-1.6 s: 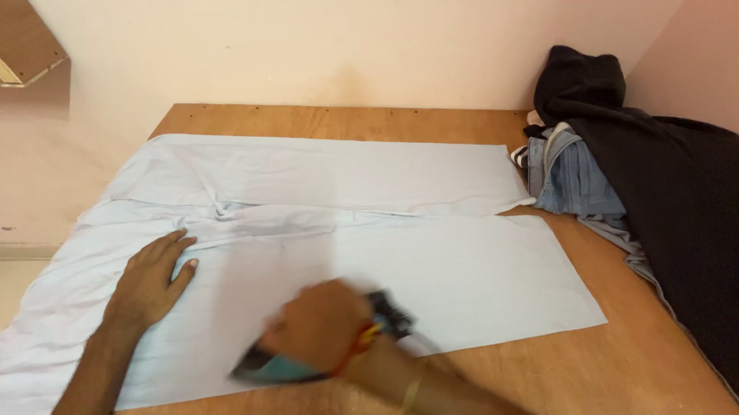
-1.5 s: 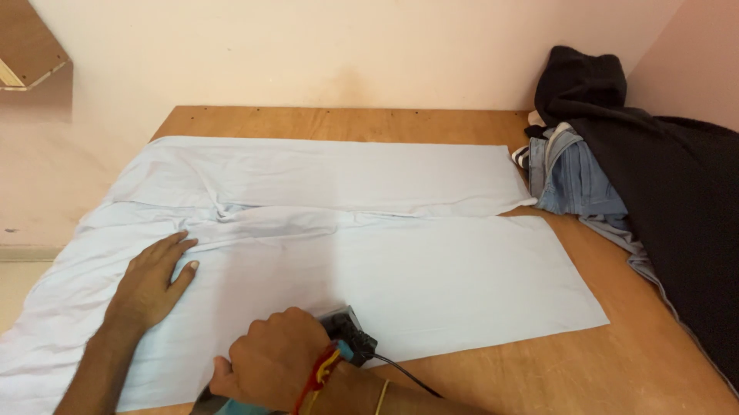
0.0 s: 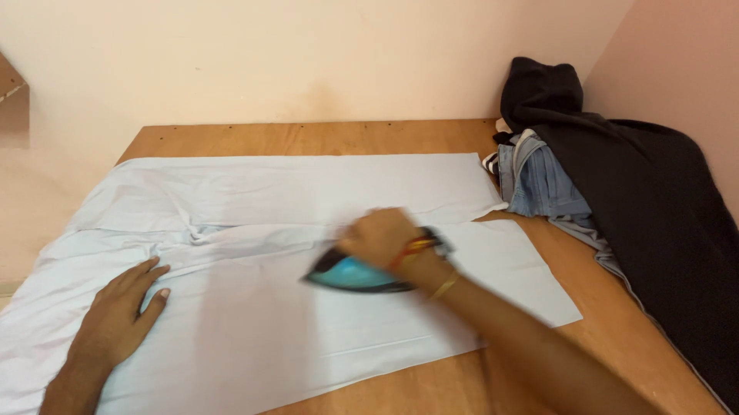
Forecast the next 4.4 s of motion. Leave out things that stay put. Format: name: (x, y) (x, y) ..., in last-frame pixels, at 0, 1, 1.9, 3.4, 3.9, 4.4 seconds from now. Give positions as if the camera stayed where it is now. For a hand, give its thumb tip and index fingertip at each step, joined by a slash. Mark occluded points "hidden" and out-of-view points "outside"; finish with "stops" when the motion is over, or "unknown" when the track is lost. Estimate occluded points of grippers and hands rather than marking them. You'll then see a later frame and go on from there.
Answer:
teal and black clothes iron: (375, 265) (341, 346) (440, 349) (246, 313) (495, 259) (193, 307)
left hand: (165, 294)/(166, 268) (163, 296)/(161, 270) (168, 294)/(165, 269) (106, 296)/(106, 274) (38, 337)/(34, 306) (18, 342)/(20, 313)
right hand: (342, 239)/(361, 245) (309, 317)/(342, 319) (411, 323)/(434, 324) (205, 306)/(216, 295) (467, 245)/(466, 233) (150, 292)/(135, 274)

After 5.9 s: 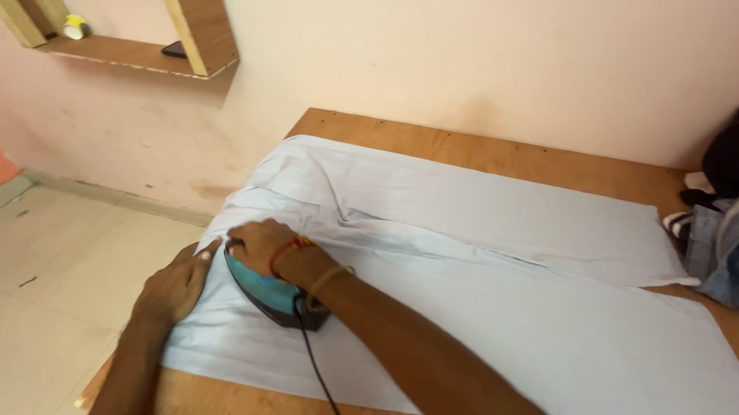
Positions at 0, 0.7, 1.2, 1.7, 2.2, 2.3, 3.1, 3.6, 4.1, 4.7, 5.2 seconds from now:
teal and black clothes iron: (274, 288) (589, 411) (272, 374) (470, 406) (474, 399) (390, 390) (550, 392) (407, 392) (444, 395) outside (529, 349)
left hand: (206, 254)/(219, 239) (216, 260)/(222, 241) (210, 267)/(216, 243) (213, 265)/(217, 243) (216, 265)/(220, 242) (214, 265)/(218, 242) (216, 263)/(216, 243) (216, 263)/(215, 246) (216, 262)/(219, 242) (310, 289)/(322, 261) (424, 295)/(435, 265)
right hand: (234, 253)/(232, 244) (583, 343)/(554, 335) (223, 362)/(200, 348) (463, 373)/(431, 355) (479, 366)/(445, 345) (371, 369)/(347, 347) (535, 394)/(492, 359) (369, 383)/(344, 355) (417, 395)/(385, 362) (611, 398)/(564, 356) (510, 295)/(501, 274)

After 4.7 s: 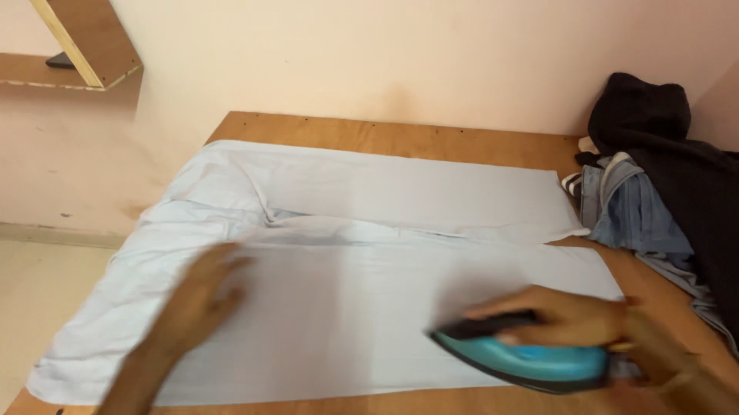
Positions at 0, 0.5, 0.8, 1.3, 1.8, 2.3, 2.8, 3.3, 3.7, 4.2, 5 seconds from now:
teal and black clothes iron: (525, 354) (442, 314) (611, 318) (483, 334) (550, 354) (600, 353) (451, 381) (625, 300) (641, 378) (597, 287) (585, 285)
left hand: (233, 293)/(242, 263) (348, 281)/(357, 252) stops
right hand: (501, 340)/(467, 313) (421, 268)/(414, 251) (595, 261)/(590, 247) (462, 283)/(452, 265) (529, 297)/(519, 279) (577, 295)/(574, 278) (442, 347)/(426, 314) (616, 252)/(611, 239) (628, 321)/(622, 300) (587, 237)/(583, 226) (578, 237)/(575, 227)

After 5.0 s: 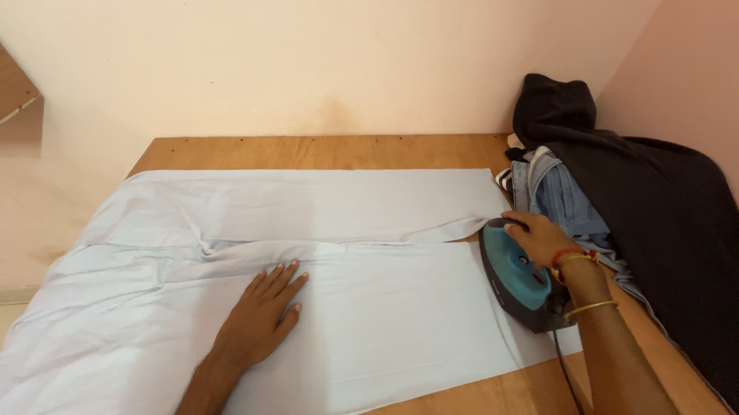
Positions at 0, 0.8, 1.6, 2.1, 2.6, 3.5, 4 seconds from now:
teal and black clothes iron: (522, 274) (506, 275) (496, 296) (506, 356) (462, 296) (443, 293) (447, 373)
right hand: (509, 230)/(507, 220) (491, 231)/(489, 220) (474, 246)/(471, 230) (486, 307)/(477, 286) (441, 250)/(436, 235) (422, 247)/(421, 232) (435, 333)/(424, 307)

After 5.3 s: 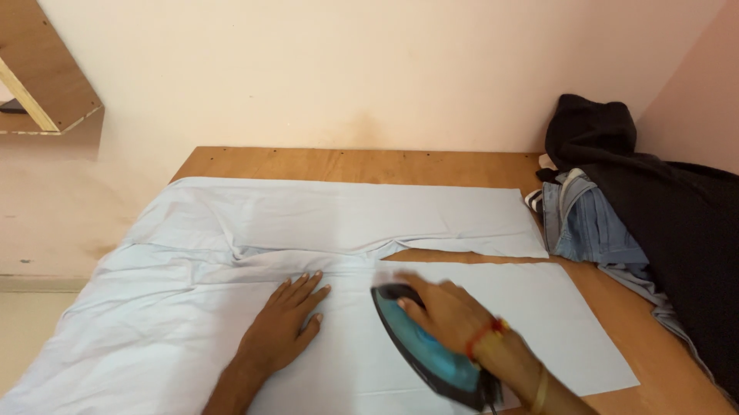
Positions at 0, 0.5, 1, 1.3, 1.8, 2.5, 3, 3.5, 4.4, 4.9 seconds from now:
teal and black clothes iron: (433, 346) (534, 315) (477, 378) (538, 382) (506, 384) (579, 352) (442, 389) (583, 361) (598, 369) (394, 402)
right hand: (402, 302)/(397, 279) (510, 304)/(489, 276) (468, 375)/(443, 347) (533, 381)/(498, 349) (498, 382)/(468, 348) (563, 350)/(533, 320) (431, 388)/(412, 355) (573, 368)/(543, 336) (583, 373)/(555, 336) (382, 404)/(365, 369)

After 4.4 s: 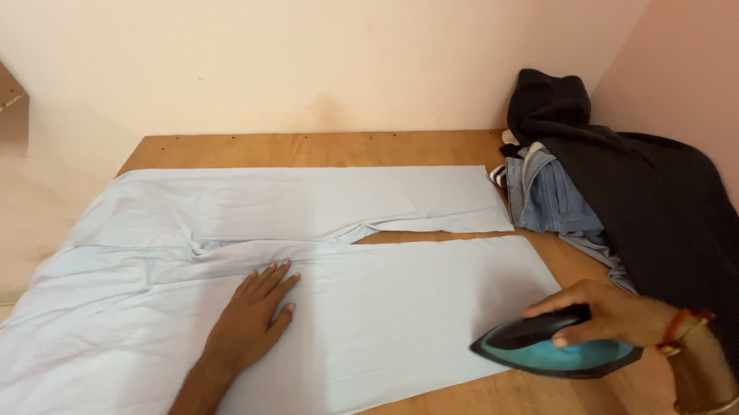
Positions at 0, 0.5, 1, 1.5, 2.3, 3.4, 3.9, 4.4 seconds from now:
teal and black clothes iron: (558, 346) (362, 395) (552, 321) (354, 362) (440, 264) (373, 269) (520, 256) (385, 281)
left hand: (290, 307)/(296, 275) (291, 309)/(297, 277) (294, 309)/(300, 275) (287, 300)/(295, 275) (295, 309)/(289, 272) (293, 310)/(288, 276) (293, 308)/(288, 274) (292, 306)/(274, 261)
right hand: (543, 351)/(519, 317) (350, 398)/(332, 364) (535, 321)/(510, 290) (341, 365)/(321, 336) (419, 254)/(406, 233) (361, 258)/(350, 242) (501, 242)/(492, 223) (365, 273)/(356, 254)

